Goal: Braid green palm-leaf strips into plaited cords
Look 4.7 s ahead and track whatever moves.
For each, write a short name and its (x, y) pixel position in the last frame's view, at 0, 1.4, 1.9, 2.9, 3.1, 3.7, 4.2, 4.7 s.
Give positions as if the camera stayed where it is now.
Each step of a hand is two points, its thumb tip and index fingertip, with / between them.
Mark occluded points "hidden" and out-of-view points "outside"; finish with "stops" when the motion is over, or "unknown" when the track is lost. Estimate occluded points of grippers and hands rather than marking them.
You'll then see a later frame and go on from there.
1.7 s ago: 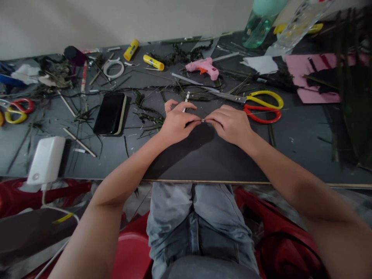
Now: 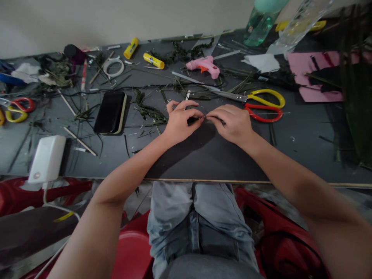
left hand: (201, 118)/(202, 118) (200, 116)/(204, 120) (199, 117)/(204, 120) (205, 115)/(207, 118) (204, 112)/(205, 119) (207, 115)/(207, 117) (206, 117)/(207, 119) (204, 123)/(209, 113)
right hand: (207, 117)/(206, 117) (212, 113)/(208, 115) (210, 114)/(208, 115) (209, 114)/(208, 115) (208, 114)/(208, 115) (210, 112)/(209, 116) stops

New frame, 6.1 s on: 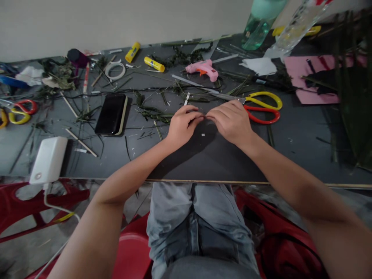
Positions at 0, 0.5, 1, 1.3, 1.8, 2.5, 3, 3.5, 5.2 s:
braided green palm-leaf strip: (166, 119) (168, 118) (191, 128) (205, 147) (215, 156) (205, 149) (202, 150) (192, 137) (177, 126)
left hand: (200, 117)/(204, 116) (204, 121)/(205, 103) (205, 100)/(197, 107) (212, 119)/(208, 129) (219, 142)/(218, 142) (220, 122)/(221, 125) (217, 124)/(219, 125) (210, 112)/(207, 121) (135, 68)/(130, 73)
right hand: (208, 116)/(205, 117) (211, 113)/(208, 117) (247, 30)/(226, 41) (225, 80)/(217, 70) (210, 106)/(209, 110) (216, 98)/(209, 103) (214, 100)/(206, 106) (218, 97)/(219, 102) (215, 111)/(210, 107)

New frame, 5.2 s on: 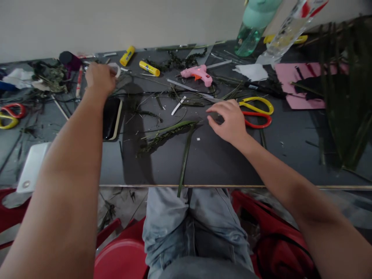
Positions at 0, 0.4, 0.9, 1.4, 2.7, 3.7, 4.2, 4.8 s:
thin white tape roll: (113, 71) (183, 85) (200, 109) (205, 121) (187, 115) (181, 118) (181, 112) (178, 117)
left hand: (130, 72)/(124, 76) (175, 92)/(174, 87) (182, 109)/(188, 103) (191, 121)/(197, 116) (199, 131)/(200, 128) (197, 135)/(200, 126) (196, 128)/(198, 121) (193, 126)/(193, 121)
right hand: (209, 116)/(205, 112) (199, 125)/(203, 101) (213, 116)/(211, 108) (205, 131)/(205, 122) (201, 127)/(198, 119) (196, 129)/(197, 129) (202, 121)/(201, 124) (199, 122)/(197, 119)

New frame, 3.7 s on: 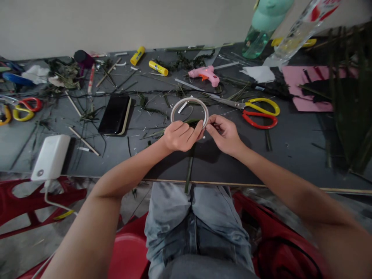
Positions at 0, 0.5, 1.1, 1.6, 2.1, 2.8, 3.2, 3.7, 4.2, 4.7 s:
braided green palm-leaf strip: (163, 136) (163, 136) (163, 136) (163, 136) (163, 136) (163, 136) (182, 135) (192, 149) (200, 153) (200, 153)
thin white tape roll: (189, 115) (190, 109) (186, 114) (191, 112) (191, 109) (162, 87) (167, 104) stops
left hand: (203, 133)/(206, 125) (203, 126)/(204, 120) (199, 124)/(199, 119) (201, 125)/(202, 119) (199, 124)/(203, 117) (178, 94)/(175, 91) (203, 124)/(203, 122) (218, 127)/(219, 128) (211, 123)/(210, 119) (214, 124)/(211, 119)
right hand: (203, 126)/(203, 127) (209, 119)/(207, 122) (206, 120)/(203, 117) (207, 119)/(205, 119) (205, 121)/(204, 120) (221, 106)/(222, 103) (220, 106)/(224, 107) (233, 98)/(244, 82) (218, 107)/(217, 109) (213, 106)/(215, 94)

